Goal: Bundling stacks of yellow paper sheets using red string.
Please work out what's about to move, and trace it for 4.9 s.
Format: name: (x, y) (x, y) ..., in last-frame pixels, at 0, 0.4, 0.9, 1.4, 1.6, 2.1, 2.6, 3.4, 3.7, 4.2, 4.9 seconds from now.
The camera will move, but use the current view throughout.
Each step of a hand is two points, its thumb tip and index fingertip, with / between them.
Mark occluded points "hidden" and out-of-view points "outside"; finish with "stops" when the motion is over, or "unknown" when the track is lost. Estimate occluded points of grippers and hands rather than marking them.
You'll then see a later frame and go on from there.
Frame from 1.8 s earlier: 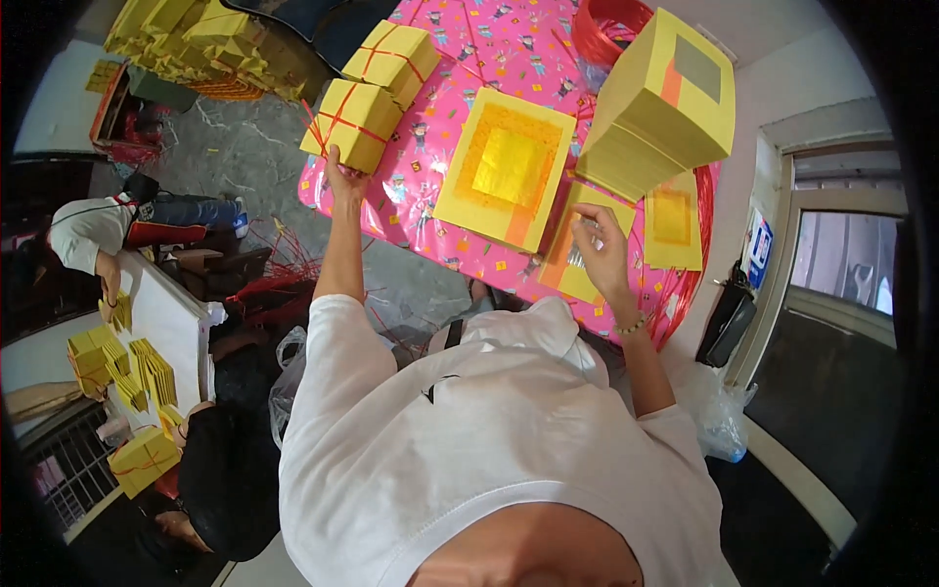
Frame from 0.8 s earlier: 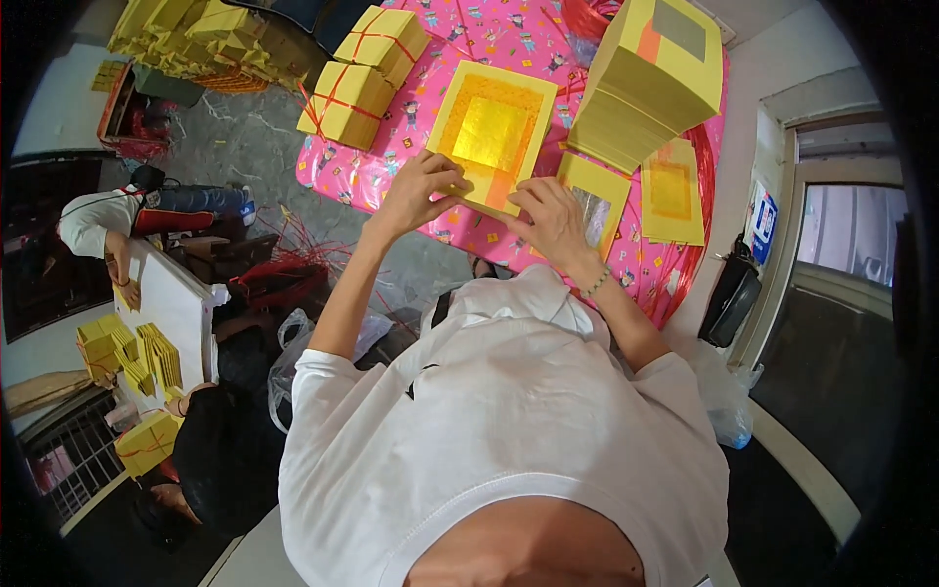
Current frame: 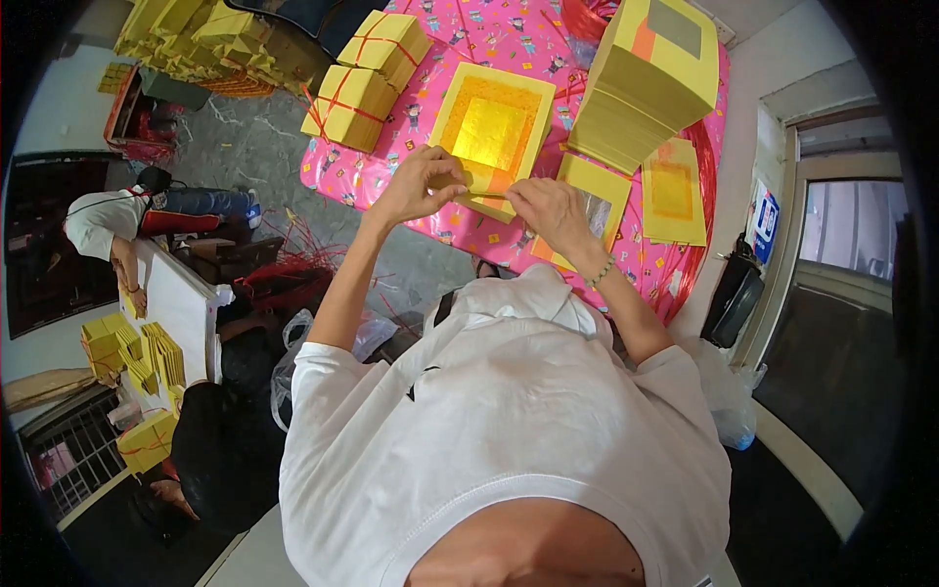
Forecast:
yellow paper sheets with gold foil: (490, 136) (489, 121) (484, 119) (513, 149) (530, 164) (505, 134) (515, 143) (518, 140) (528, 139) (528, 147) (505, 168)
left hand: (462, 194)/(458, 181) (455, 166)/(474, 148) (423, 134)/(421, 116) (480, 150)/(485, 121) (511, 161)/(515, 130) (490, 140)/(467, 114) (499, 119)/(506, 113) (503, 113)/(507, 114) (516, 124)/(511, 105) (509, 134)/(500, 104) (489, 152)/(483, 122)
right hand: (513, 197)/(523, 195) (519, 170)/(529, 150) (549, 104)/(557, 81) (552, 97)/(524, 91) (516, 131)/(508, 117) (516, 149)/(529, 114) (529, 135)/(521, 121) (529, 132)/(525, 119) (533, 139)/(536, 117) (558, 126)/(547, 117) (540, 148)/(536, 153)

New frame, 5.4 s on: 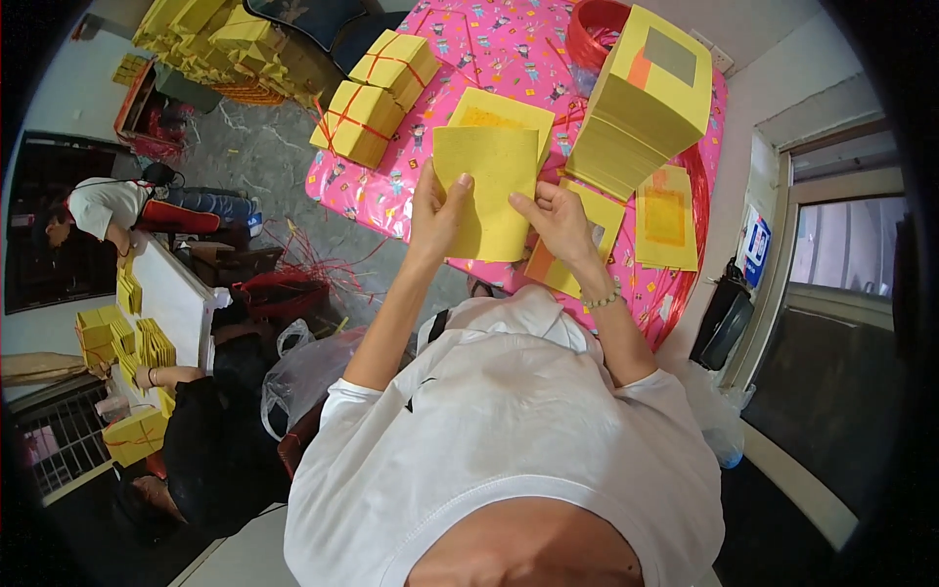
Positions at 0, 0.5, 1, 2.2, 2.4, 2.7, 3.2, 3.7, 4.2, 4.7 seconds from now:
yellow paper sheets with gold foil: (486, 191) (453, 191) (403, 212) (394, 201) (378, 196) stops
yellow paper sheets with gold foil: hidden hidden (487, 154) (487, 154) (487, 154) (487, 154) (487, 154) (489, 157) (489, 157) (499, 137)
left hand: (469, 175)/(461, 151) (441, 184)/(433, 164) (387, 218)/(379, 204) (380, 203)/(363, 199) (420, 198)/(410, 182) (455, 217)/(454, 204) (452, 213)/(455, 204) (454, 213)/(455, 204) (455, 212)/(460, 200) (455, 178)/(461, 163)
right hand: (513, 193)/(508, 193) (498, 216)/(497, 220) (472, 231)/(474, 220) (501, 231)/(507, 218) (505, 225)/(507, 216) (501, 222)/(504, 214) (502, 218)/(505, 215) (502, 217)/(506, 216) (502, 215)/(507, 215) (521, 184)/(556, 142)

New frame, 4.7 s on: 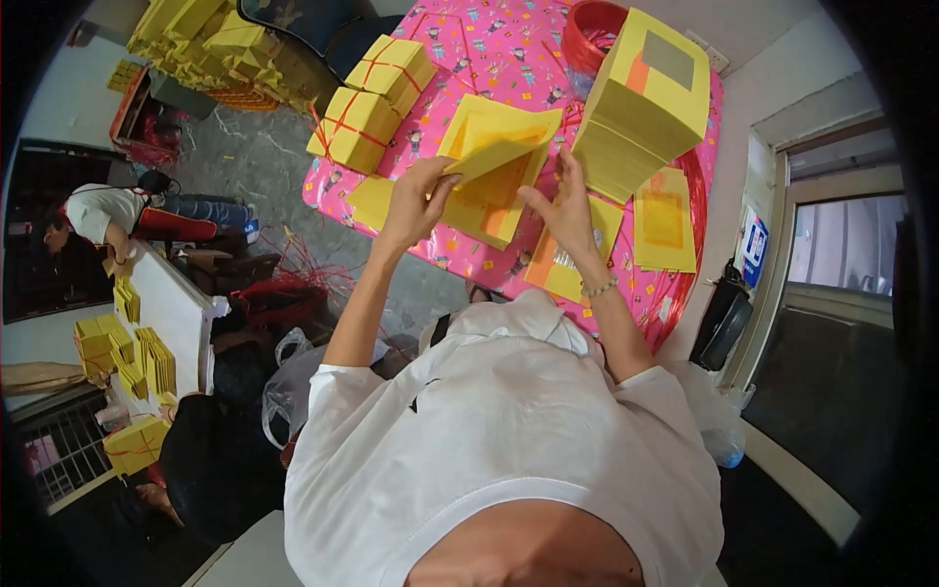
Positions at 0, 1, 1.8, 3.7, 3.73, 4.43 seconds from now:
yellow paper sheets with gold foil: (499, 144) (514, 190) (516, 187) (494, 211) (494, 211) (468, 209)
left hand: (455, 185)/(461, 170) (495, 182)/(500, 165) (499, 181)/(508, 165) (480, 205)/(472, 169) (479, 204)/(471, 168) (452, 206)/(440, 182)
right hand: (522, 191)/(556, 148) (527, 180)/(520, 170) (528, 182)/(524, 164) (531, 201)/(525, 206) (530, 204)/(523, 209) (508, 230)/(505, 232)

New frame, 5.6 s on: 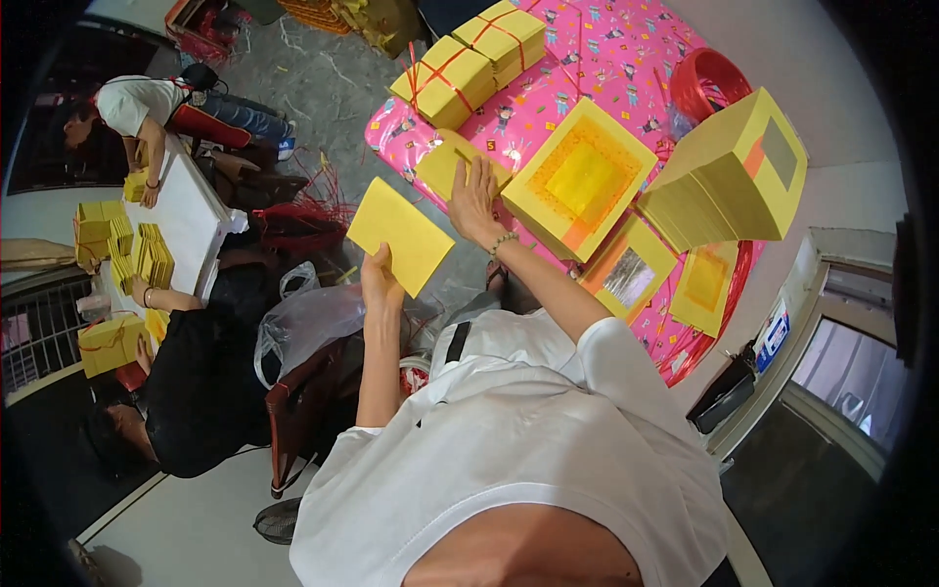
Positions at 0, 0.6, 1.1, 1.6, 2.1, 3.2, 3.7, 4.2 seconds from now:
yellow paper sheets with gold foil: (399, 235) (452, 165) (456, 173) (463, 175) (497, 198) stops
yellow paper sheets with gold foil: (581, 176) (581, 176) (581, 176) (581, 176) (581, 176) (585, 178) (592, 170) (610, 200)
left hand: (384, 241)/(383, 226) (437, 174)/(438, 164) (449, 182)/(444, 177) (450, 178)/(439, 179) (462, 162)/(447, 149) (538, 220)/(537, 211) (538, 209)/(555, 197) (589, 215)/(596, 208)
right hand: (458, 197)/(463, 161) (460, 228)/(457, 205) (470, 265)/(462, 236) (541, 268)/(541, 256) (577, 259)/(590, 243) (581, 245)/(586, 244) (597, 233)/(605, 229) (636, 226)/(644, 187)

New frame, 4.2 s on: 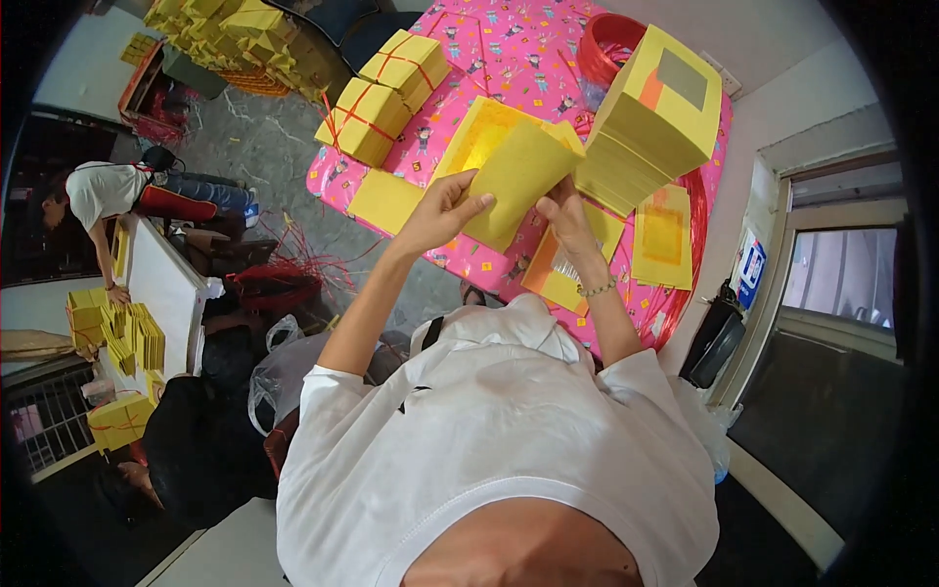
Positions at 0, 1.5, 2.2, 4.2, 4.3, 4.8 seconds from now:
yellow paper sheets with gold foil: (518, 179) (532, 195) (533, 205) (476, 218) (482, 224) (442, 237)
left hand: (493, 197)/(502, 189) (518, 190)/(520, 168) (517, 200)/(513, 167) (466, 220)/(457, 194) (468, 224)/(459, 197) (436, 240)/(422, 215)
right hand: (544, 194)/(550, 157) (548, 200)/(542, 177) (554, 193)/(544, 180) (521, 237)/(515, 238) (523, 230)/(516, 230) (496, 260)/(496, 261)

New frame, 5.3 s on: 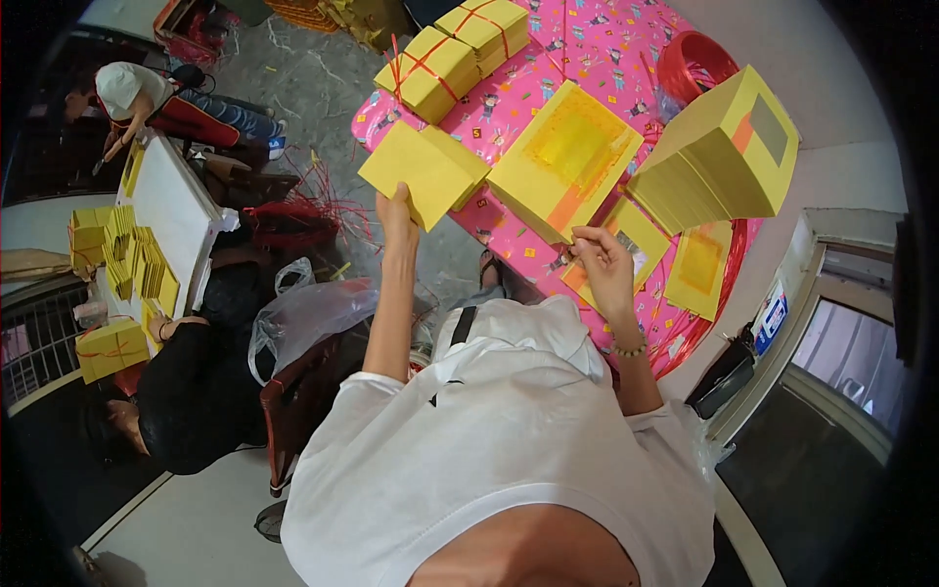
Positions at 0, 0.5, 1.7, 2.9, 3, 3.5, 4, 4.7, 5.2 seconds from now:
yellow paper sheets with gold foil: (415, 175) (444, 163) (464, 166) stops
yellow paper sheets with gold foil: (566, 156) (566, 156) (566, 156) (575, 157) (575, 156) (594, 147) (604, 182) (614, 203) (613, 205)
left hand: (406, 182)/(397, 168) (433, 167)/(424, 156) (504, 189)/(503, 165) (523, 201)/(523, 192) (525, 201)/(525, 189) (540, 172)/(554, 158) (571, 194)/(563, 160) (592, 212)/(592, 178) (597, 207)/(597, 178)
right hand: (580, 242)/(575, 231) (590, 237)/(587, 227) (569, 237)/(576, 228) (570, 224)/(574, 223) (573, 222)/(577, 220) (599, 202)/(638, 170) (601, 218)/(606, 181) (619, 220)/(615, 198) (628, 215)/(620, 196)

